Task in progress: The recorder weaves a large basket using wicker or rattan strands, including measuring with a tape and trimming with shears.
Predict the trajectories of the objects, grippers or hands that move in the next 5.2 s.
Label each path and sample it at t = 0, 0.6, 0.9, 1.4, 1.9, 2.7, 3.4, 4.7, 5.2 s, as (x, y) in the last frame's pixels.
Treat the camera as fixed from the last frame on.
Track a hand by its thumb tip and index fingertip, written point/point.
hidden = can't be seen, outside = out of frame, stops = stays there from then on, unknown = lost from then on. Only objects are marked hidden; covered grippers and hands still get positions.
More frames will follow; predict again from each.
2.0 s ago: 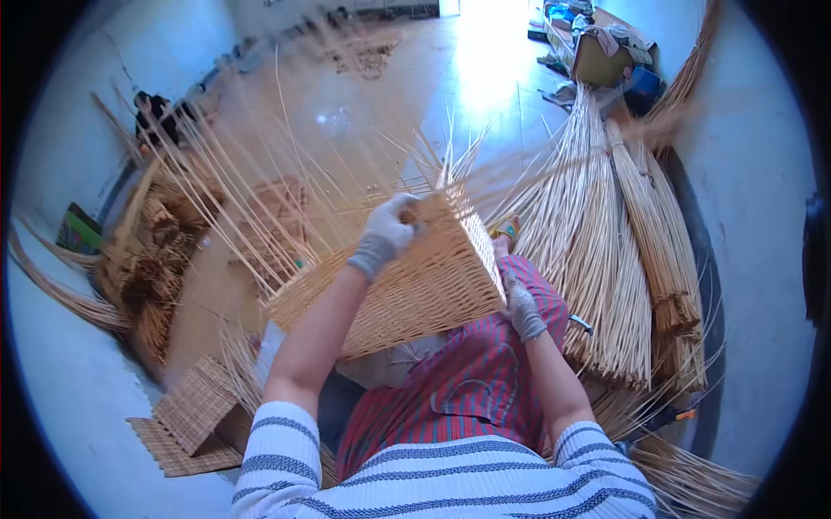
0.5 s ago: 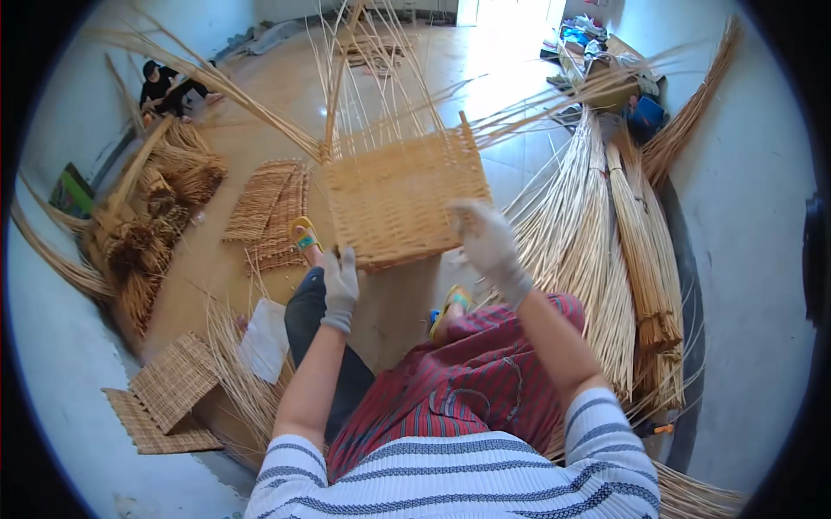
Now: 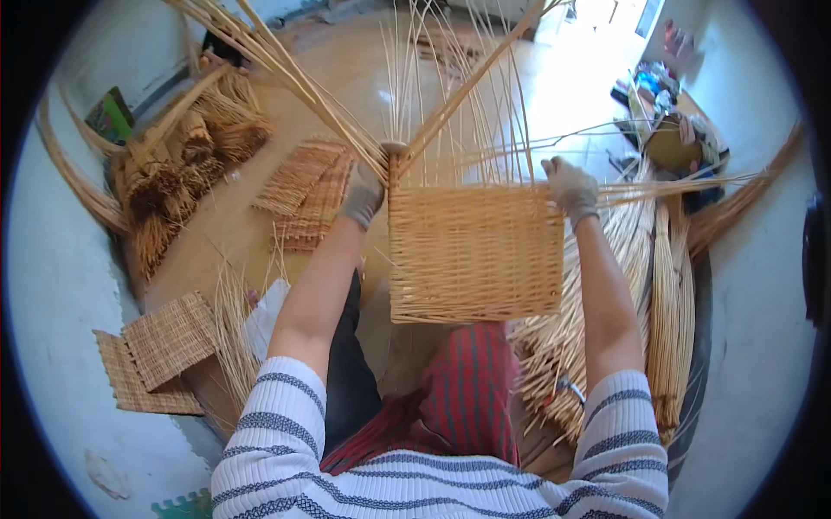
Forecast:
partly woven rectangular wicker basket: (475, 252) (466, 264) (459, 257) (454, 251) (444, 250) (440, 282) (427, 274) (436, 275) (421, 270)
left hand: (380, 146)/(398, 150) (356, 168)/(375, 171) (345, 154)/(370, 159) (463, 209)/(456, 192) (423, 265)/(427, 242) (238, 304)/(176, 286) (348, 315)/(339, 295) (296, 236)/(319, 228) (361, 281)/(346, 254)
right hand: (543, 163)/(552, 169) (548, 165)/(551, 158) (542, 170)/(545, 168) (494, 191)/(497, 171) (493, 184)/(501, 178) (485, 233)/(495, 212) (414, 342)/(403, 320) (376, 339)/(376, 341) (473, 274)/(473, 267)

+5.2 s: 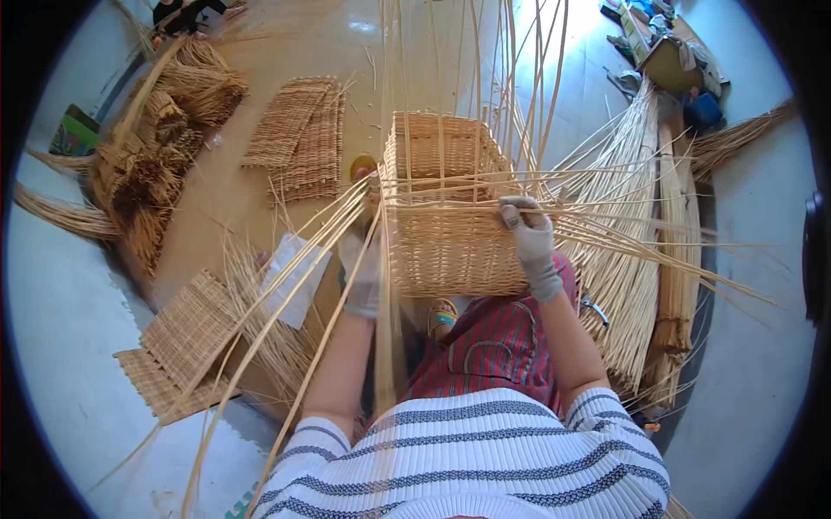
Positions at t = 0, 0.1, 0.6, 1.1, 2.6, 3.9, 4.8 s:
partly woven rectangular wicker basket: (451, 208) (453, 205) (454, 209) (456, 211) (463, 212) (489, 214) (459, 212)
left hand: (388, 228)/(366, 202) (386, 212)/(372, 175) (405, 205)/(379, 168) (393, 192)/(380, 169) (458, 194)/(445, 203) (591, 167)/(599, 172) (307, 337)/(299, 324)
right hand: (504, 207)/(503, 199) (505, 205)/(504, 197) (502, 213)/(499, 202) (434, 132)/(427, 109) (552, 206)/(553, 198) (610, 217)/(607, 216) (527, 200)/(537, 198)

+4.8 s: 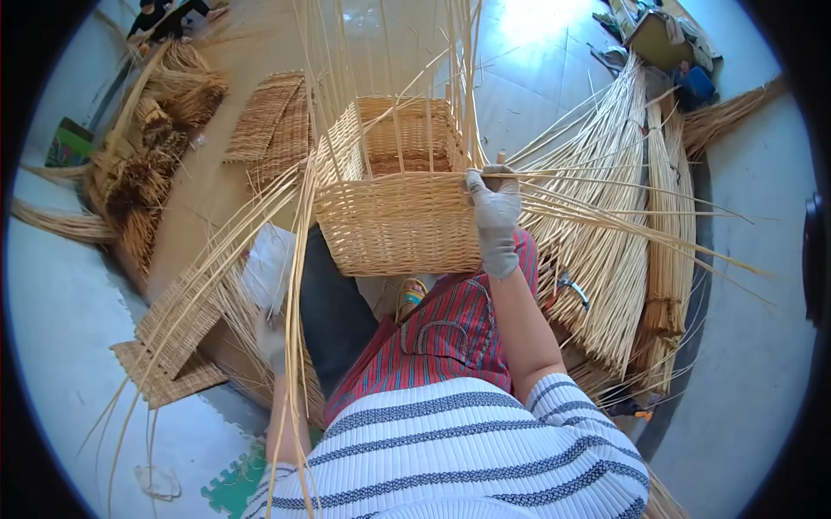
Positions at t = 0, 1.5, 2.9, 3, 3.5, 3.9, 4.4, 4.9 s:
left hand: (275, 319)/(269, 307) (345, 235)/(325, 212) (327, 225)/(310, 195) (329, 224)/(312, 191) (332, 221)/(315, 191) (336, 218)/(323, 193) (367, 177)/(360, 180) (375, 163)/(355, 171)
right hand: (471, 171)/(484, 169) (415, 183)/(431, 144) (294, 126)/(312, 97) (298, 125)/(309, 90) (353, 161)/(347, 147) (419, 175)/(415, 177) (375, 121)/(383, 74) (460, 169)/(460, 163)

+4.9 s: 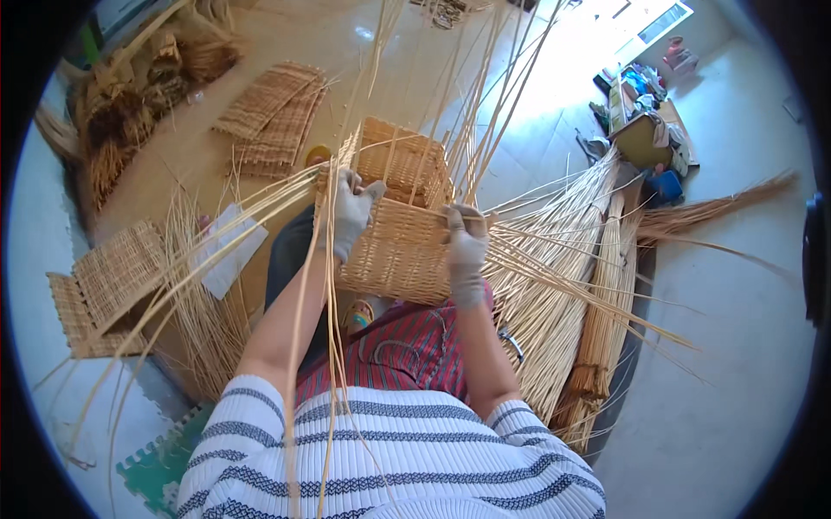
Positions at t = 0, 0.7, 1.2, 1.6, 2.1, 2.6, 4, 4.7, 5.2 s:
left hand: (384, 181)/(363, 182) (426, 196)/(408, 213) (465, 207)/(458, 205) (434, 230)/(438, 207) (297, 214)/(299, 212) (316, 179)/(331, 156) (320, 181)/(317, 166) (400, 195)/(392, 199) (424, 221)/(453, 201)
right hand: (455, 211)/(455, 205) (495, 176)/(519, 161) (518, 186)/(556, 163) (508, 223)/(509, 212) (285, 275)/(275, 242) (296, 283)/(301, 273) (435, 179)/(449, 162) (471, 196)/(485, 180) (485, 247)/(488, 231)

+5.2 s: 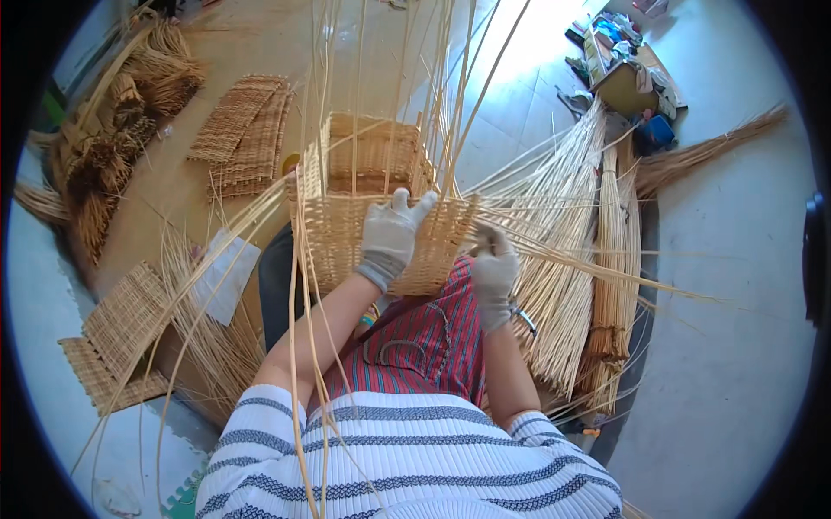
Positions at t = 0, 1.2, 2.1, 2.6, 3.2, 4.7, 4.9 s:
left hand: (405, 215)/(431, 190) (325, 243)/(313, 226) (351, 213)/(377, 179) (400, 209)/(434, 187) (445, 197)/(435, 197) (287, 233)/(284, 216) (297, 233)/(292, 217)
right hand: (473, 231)/(474, 214) (419, 186)/(415, 183) (447, 194)/(451, 184) (495, 203)/(498, 191) (528, 161)/(542, 142) (409, 216)/(416, 199) (289, 291)/(283, 275)

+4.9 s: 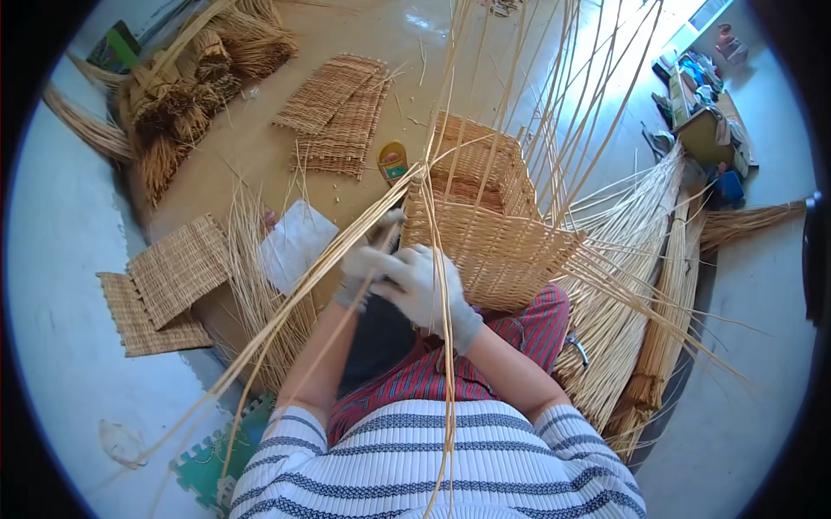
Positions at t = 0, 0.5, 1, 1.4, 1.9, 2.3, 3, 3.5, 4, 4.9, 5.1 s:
left hand: (402, 226)/(399, 209) (432, 199)/(429, 180) (422, 184)/(409, 163) (480, 204)/(475, 203) (522, 244)/(543, 205) (516, 242)/(536, 216) (398, 222)/(404, 189) (398, 228)/(392, 192) (422, 222)/(420, 195) (487, 235)/(513, 202) (530, 238)/(555, 215)
right hand: (389, 285)/(386, 267) (524, 206)/(520, 206) (538, 223)/(536, 213) (536, 213)/(545, 203) (568, 193)/(580, 170) (601, 283)/(606, 269) (439, 128)/(434, 131) (454, 131)/(452, 115) (515, 206)/(501, 203) (572, 183)/(582, 163) (601, 231)/(615, 221)

